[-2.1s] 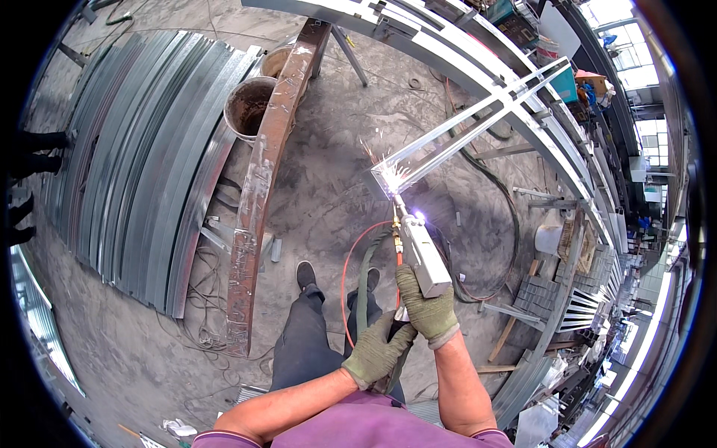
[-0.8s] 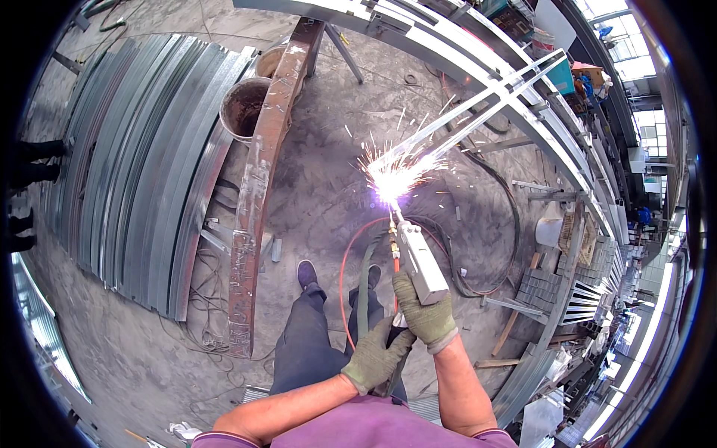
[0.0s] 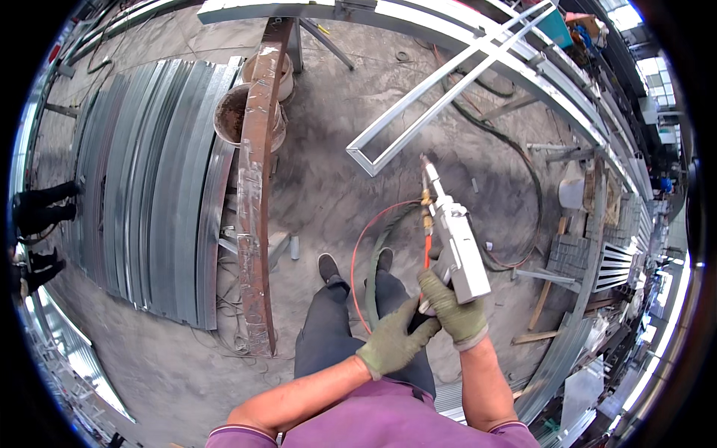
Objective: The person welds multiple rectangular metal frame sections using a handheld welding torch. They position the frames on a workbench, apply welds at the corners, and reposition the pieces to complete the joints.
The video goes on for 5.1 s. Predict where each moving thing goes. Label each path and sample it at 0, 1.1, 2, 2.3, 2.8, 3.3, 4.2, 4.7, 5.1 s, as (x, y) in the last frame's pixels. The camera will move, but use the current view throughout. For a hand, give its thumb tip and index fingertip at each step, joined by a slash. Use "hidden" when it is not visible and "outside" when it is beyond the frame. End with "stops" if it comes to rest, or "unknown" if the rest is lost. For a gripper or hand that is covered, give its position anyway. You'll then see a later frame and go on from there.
silver handheld welding torch: (457, 244) (484, 199) (427, 201) (416, 203) (402, 219) (398, 212) (399, 202) (396, 211) (395, 212)
left hand: (434, 322)/(424, 301) (412, 373)/(401, 367) (360, 190)/(367, 168) (361, 192)/(369, 176) (378, 239)/(385, 217) (379, 238)/(381, 213) unknown
right hand: (424, 274)/(434, 255) (454, 217)/(453, 206) (397, 212)/(408, 198) (388, 210)/(392, 202) (378, 217)/(383, 208) (373, 212)/(377, 203) stops

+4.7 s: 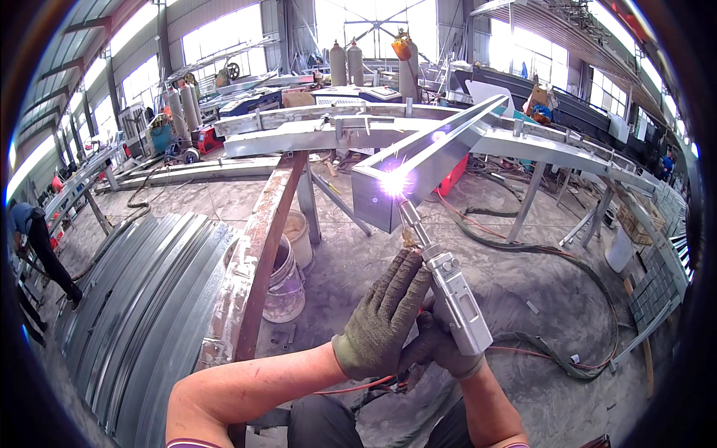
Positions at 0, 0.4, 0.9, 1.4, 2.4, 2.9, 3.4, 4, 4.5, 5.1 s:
right hand: (417, 318)/(422, 313) (417, 321)/(422, 310) (422, 318)/(417, 308) (424, 316)/(421, 313) (425, 329)/(420, 302) (444, 325)/(425, 296) (444, 327)/(427, 296) (425, 330)/(419, 306) (425, 328)/(420, 309) (416, 334)/(419, 319)

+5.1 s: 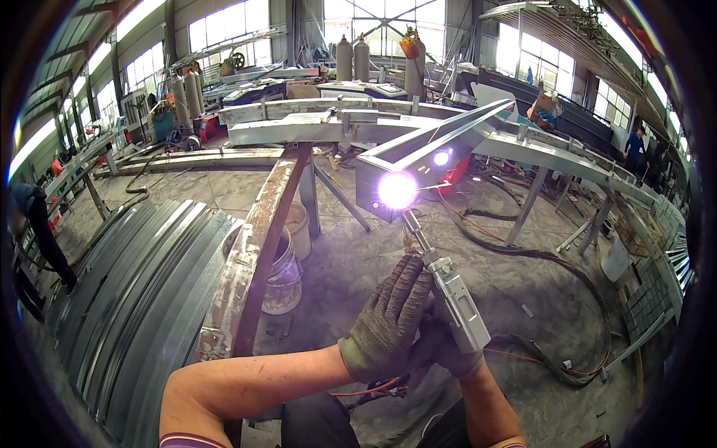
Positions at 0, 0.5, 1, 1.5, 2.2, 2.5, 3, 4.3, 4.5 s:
silver handheld welding torch: (450, 295) (451, 295) (451, 296) (450, 296) (450, 297) (451, 298) (452, 301) (429, 309) (430, 309)
left hand: (436, 335)/(427, 268) (436, 335)/(428, 269) (437, 335)/(427, 271) (436, 336)/(425, 274) (439, 334)/(427, 275) (441, 334)/(428, 274) (437, 331)/(428, 278) (421, 269)/(419, 267) (420, 268)/(418, 266)
right hand: (417, 331)/(421, 315) (414, 331)/(420, 321) (424, 327)/(421, 314) (414, 333)/(419, 319) (415, 341)/(424, 317) (416, 335)/(422, 317) (415, 337)/(417, 316) (401, 332)/(402, 331) (402, 328)/(402, 323)

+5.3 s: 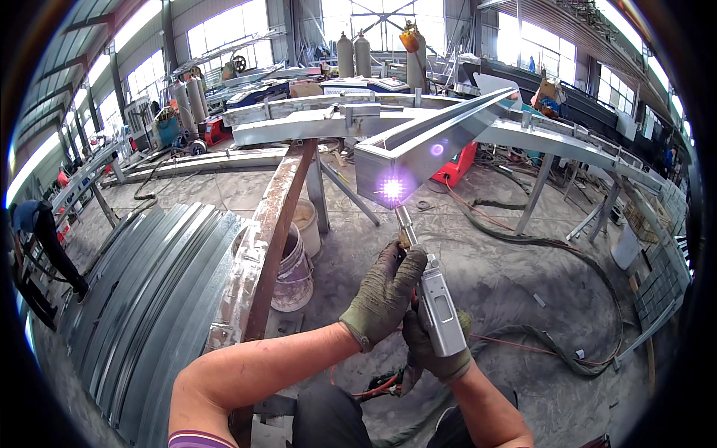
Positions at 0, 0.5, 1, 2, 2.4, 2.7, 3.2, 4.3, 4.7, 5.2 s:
left hand: (421, 250)/(424, 251) (423, 254)/(423, 250) (422, 255)/(423, 256) (422, 256)/(423, 261) (420, 258)/(423, 261) (420, 259)/(422, 263) (419, 260)/(420, 268) (413, 263)/(420, 272) (442, 271)/(428, 246) (437, 261)/(420, 235)
right hand: (407, 319)/(412, 319) (407, 325)/(409, 325) (410, 319)/(405, 310) (410, 323)/(407, 313) (409, 324)/(405, 316) (409, 325)/(407, 317) (407, 329)/(408, 327) (409, 331)/(407, 309) (418, 322)/(419, 313) (413, 311)/(414, 299)

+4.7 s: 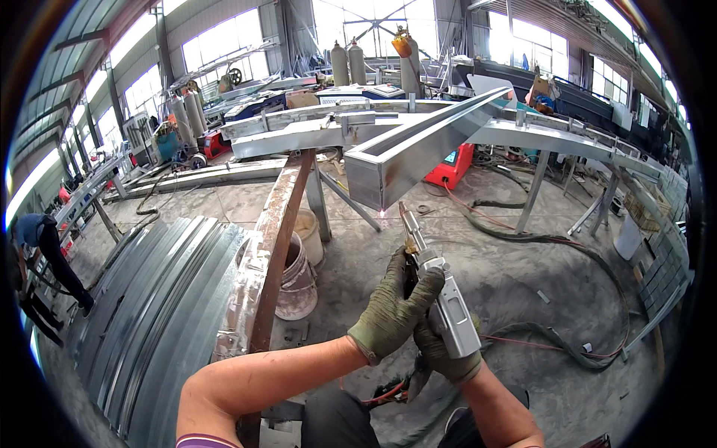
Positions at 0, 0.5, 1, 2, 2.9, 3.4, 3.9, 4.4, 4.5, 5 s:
silver handheld welding torch: (445, 300) (440, 289) (436, 285) (435, 285) (435, 287) (435, 288) (434, 289) (435, 292) stops
left hand: (437, 272)/(423, 248) (431, 263)/(415, 238) (424, 255)/(417, 243) (427, 254)/(414, 233) (427, 258)/(414, 241) (428, 258)/(417, 242) (427, 257)/(417, 247) (428, 265)/(410, 242) stops
right hand: (417, 323)/(418, 315) (412, 313)/(412, 301) (410, 310)/(409, 295) (408, 308)/(411, 303) (409, 310)/(406, 304) (409, 311)/(404, 303) (407, 315)/(408, 311) (409, 319)/(406, 311) stops

